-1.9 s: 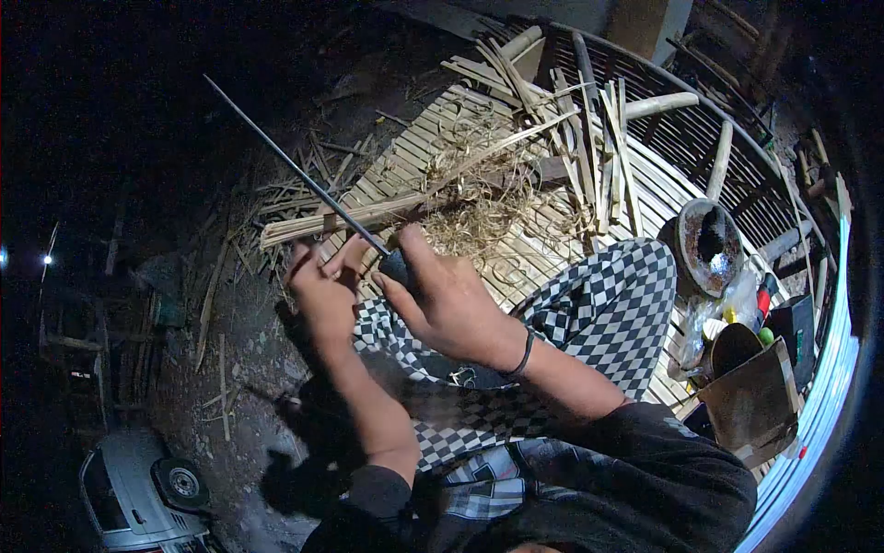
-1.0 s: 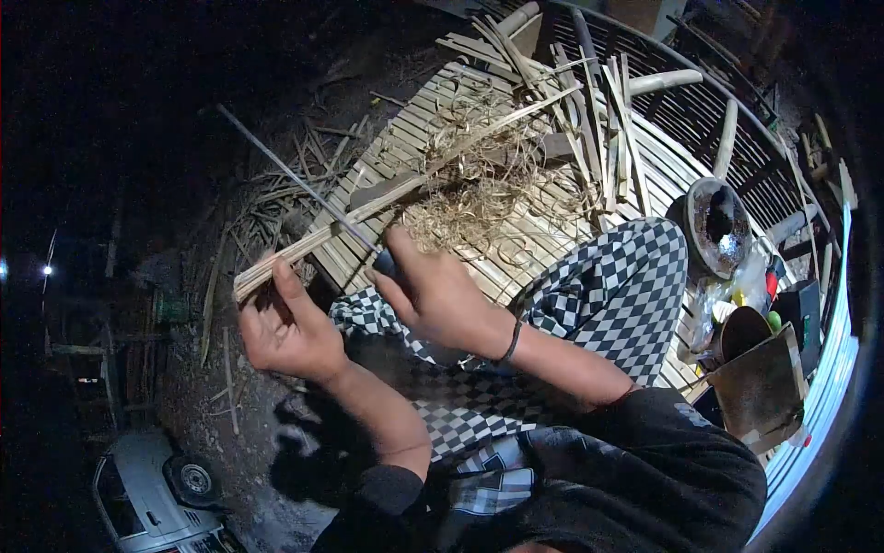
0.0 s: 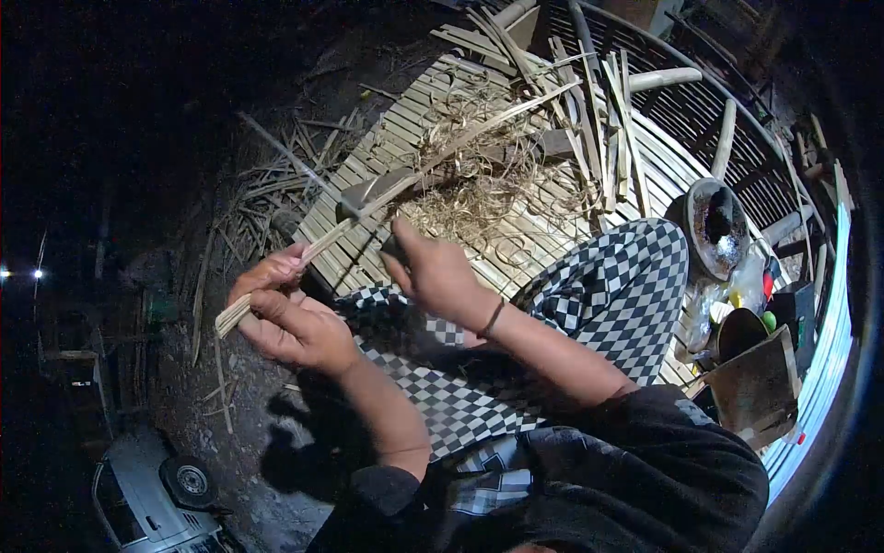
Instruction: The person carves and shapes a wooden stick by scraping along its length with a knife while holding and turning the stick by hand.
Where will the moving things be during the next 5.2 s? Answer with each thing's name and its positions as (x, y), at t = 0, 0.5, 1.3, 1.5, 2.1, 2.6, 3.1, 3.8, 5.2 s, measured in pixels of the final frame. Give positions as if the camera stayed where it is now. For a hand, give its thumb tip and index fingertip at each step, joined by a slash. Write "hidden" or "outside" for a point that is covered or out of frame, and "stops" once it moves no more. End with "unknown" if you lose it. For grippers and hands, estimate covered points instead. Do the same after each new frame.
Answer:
long knife with dark handle: (329, 191) (355, 185) (350, 194) (299, 231) (356, 182) (357, 180) (365, 177) (352, 205) (355, 191)
flat bamboo stick: (323, 243) (308, 246) (305, 242) (303, 247) (302, 247) (302, 243) (303, 245) (296, 257) (293, 260)
left hand: (256, 292)/(266, 268) (230, 299)/(242, 280) (227, 291)/(240, 273) (226, 299)/(237, 282) (223, 297)/(235, 280) (223, 291)/(235, 274) (228, 290)/(237, 270) (223, 314)/(250, 299) (210, 324)/(240, 309)
right hand: (385, 254)/(398, 232) (400, 239)/(410, 221) (395, 251)/(409, 235) (370, 276)/(378, 252) (400, 227)/(411, 208) (402, 227)/(412, 210) (406, 224)/(416, 203) (388, 255)/(403, 235) (401, 245)/(412, 231)

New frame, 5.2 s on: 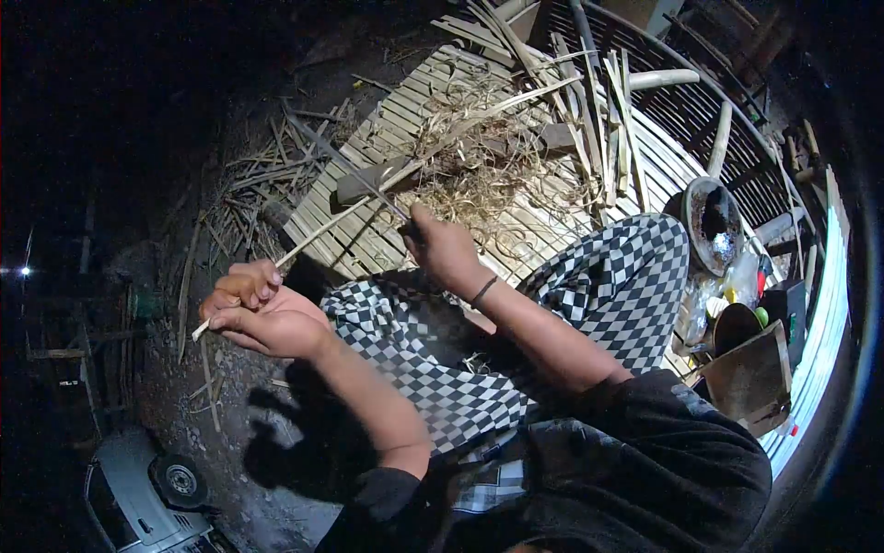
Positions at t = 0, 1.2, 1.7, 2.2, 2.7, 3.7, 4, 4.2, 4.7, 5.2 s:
long knife with dark handle: (359, 177) (356, 184) (356, 186) (374, 177) (368, 183) (320, 227) (350, 206) (310, 232) (334, 211) (384, 146)
flat bamboo stick: (301, 246) (318, 233) (318, 236) (324, 235) (318, 231) (324, 253) (325, 245) (320, 252) (326, 247) (298, 149)
left hand: (206, 317)/(239, 301) (221, 301)/(258, 287) (218, 304)/(255, 290) (223, 307)/(258, 289) (215, 295)/(254, 284) (229, 359)/(266, 306) (228, 353)/(266, 302) (224, 361)/(261, 308) (229, 358)/(268, 306) (152, 148)/(208, 146)
right hand: (406, 234)/(418, 219) (406, 235)/(416, 220) (414, 234)/(419, 216) (428, 236)/(426, 208) (418, 237)/(420, 213) (386, 277)/(402, 253) (404, 261)/(415, 240) (392, 277)/(398, 249) (402, 251)/(409, 230) (423, 183)/(432, 160)

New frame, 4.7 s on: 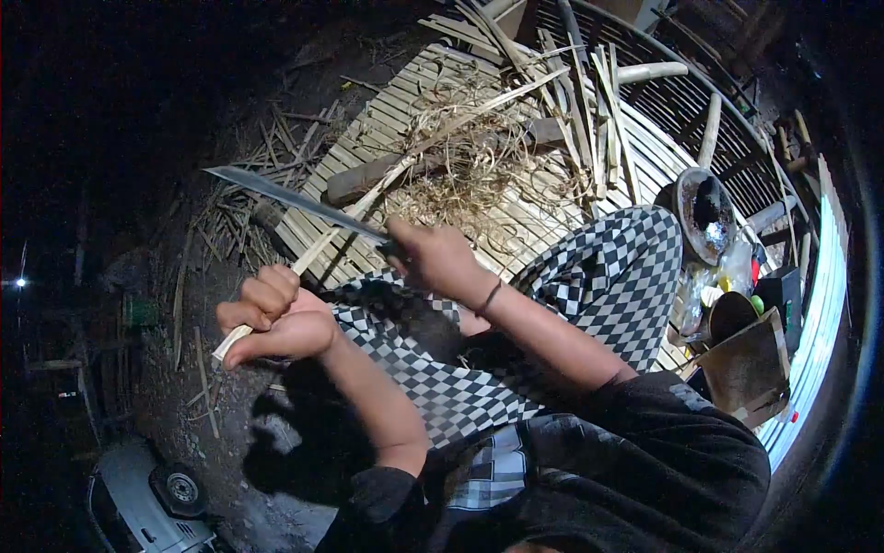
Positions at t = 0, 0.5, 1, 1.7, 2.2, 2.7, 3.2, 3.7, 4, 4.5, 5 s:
long knife with dark handle: (323, 212) (372, 144) (371, 89) (394, 88) (410, 126) (413, 144) (352, 110) (399, 131) (379, 133) (390, 134) (417, 151)
flat bamboo stick: (316, 247) (286, 148) (345, 54) (358, 43) (337, 61) (325, 73) (330, 70) (329, 73) (323, 75) (320, 85) (311, 95)
left hand: (222, 365)/(260, 310) (138, 151)/(195, 148) outside outside outside outside/(215, 4) outside/(236, 5) outside/(234, 30) (183, 10)/(230, 26) (172, 27)/(219, 47) (145, 56)/(198, 71)
right hand: (393, 250)/(400, 229) (413, 181)/(421, 157) (415, 158)/(427, 133) (426, 154)/(440, 141) (430, 176)/(440, 171) (431, 185)/(443, 181) (408, 181)/(421, 161) (423, 176)/(434, 171) (420, 187)/(431, 175) (417, 180)/(427, 170) (432, 190)/(445, 187)

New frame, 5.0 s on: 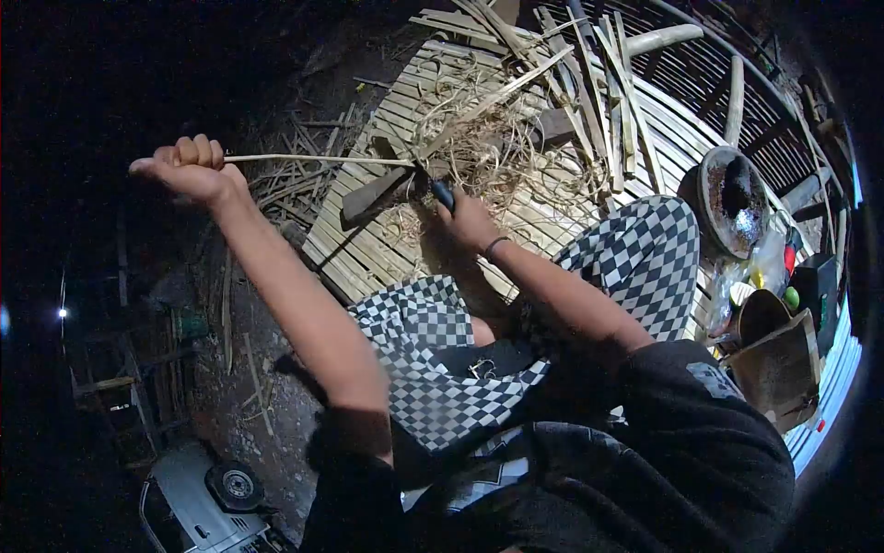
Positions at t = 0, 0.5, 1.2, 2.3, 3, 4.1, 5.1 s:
long knife with dark handle: (418, 165) (339, 150) (345, 160) (383, 161) (404, 152) (422, 165) (364, 168)
flat bamboo stick: (280, 156) (291, 166) (296, 169) (292, 173) (309, 148) (295, 157) (294, 180)
left hand: (127, 170)/(177, 164) (130, 195)/(195, 191) (140, 214)/(209, 198) (135, 211)/(195, 204) (161, 139)/(221, 165) (138, 164)/(193, 182) (148, 184)/(202, 210)
right hand: (438, 201)/(452, 196) (384, 204)/(400, 195) (391, 220)/(412, 208) (413, 201)/(429, 191) (422, 189)/(435, 185) (437, 201)/(452, 193) (393, 216)/(411, 209)

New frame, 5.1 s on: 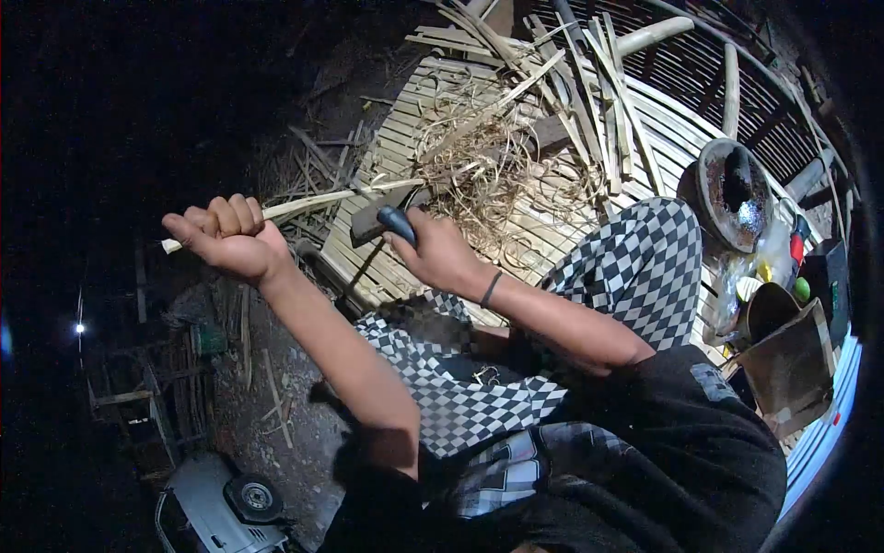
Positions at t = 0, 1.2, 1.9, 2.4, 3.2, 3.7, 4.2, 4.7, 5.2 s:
long knife with dark handle: (362, 189) (338, 194) (357, 188) (337, 190) (426, 175) (355, 191) (369, 182) (381, 184) (400, 180)
left hand: (162, 215)/(212, 236) (162, 234)/(209, 249) (162, 231)/(207, 248) (160, 222)/(205, 240) (153, 294)/(209, 254) (155, 271)/(216, 233) (149, 264)/(206, 234) (146, 275)/(200, 244) (148, 284)/(201, 250)
right hand: (391, 233)/(408, 226) (389, 240)/(405, 226) (406, 230)/(422, 217) (394, 238)/(408, 220) (434, 201)/(449, 213) (386, 237)/(404, 229) (395, 229)/(412, 219) (401, 219)/(419, 208) (411, 212)/(426, 202)

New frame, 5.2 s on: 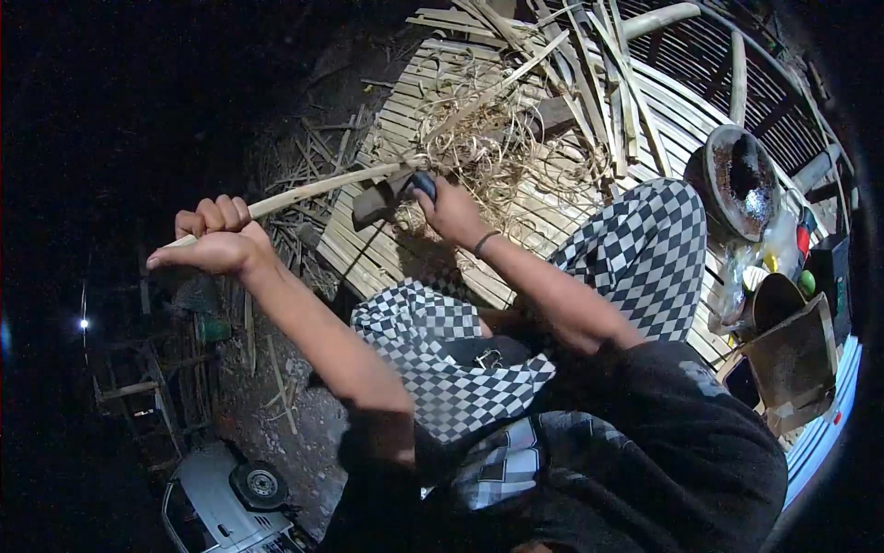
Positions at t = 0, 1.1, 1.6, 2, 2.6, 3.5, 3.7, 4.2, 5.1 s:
long knife with dark handle: (402, 160) (407, 163) (418, 165) (394, 168) (297, 204) (426, 169) (365, 187) (368, 206) (395, 177)
flat bamboo stick: (287, 198) (285, 200) (286, 195) (286, 192) (296, 209) (314, 214) (321, 228) (310, 251) (296, 282)
left hand: (145, 266)/(199, 231) (143, 267)/(197, 231) (143, 259)/(198, 224) (146, 255)/(198, 221) (163, 276)/(211, 246) (173, 289)/(219, 256) (193, 307)/(237, 269) (210, 336)/(245, 303) (219, 360)/(251, 324)
right hand: (413, 192)/(428, 182) (424, 188)/(441, 182) (429, 188)/(445, 182) (416, 202)/(432, 191) (365, 239)/(382, 222) (440, 203)/(457, 202) (403, 227)/(421, 216) (406, 241)/(424, 228) (425, 207)/(444, 199)

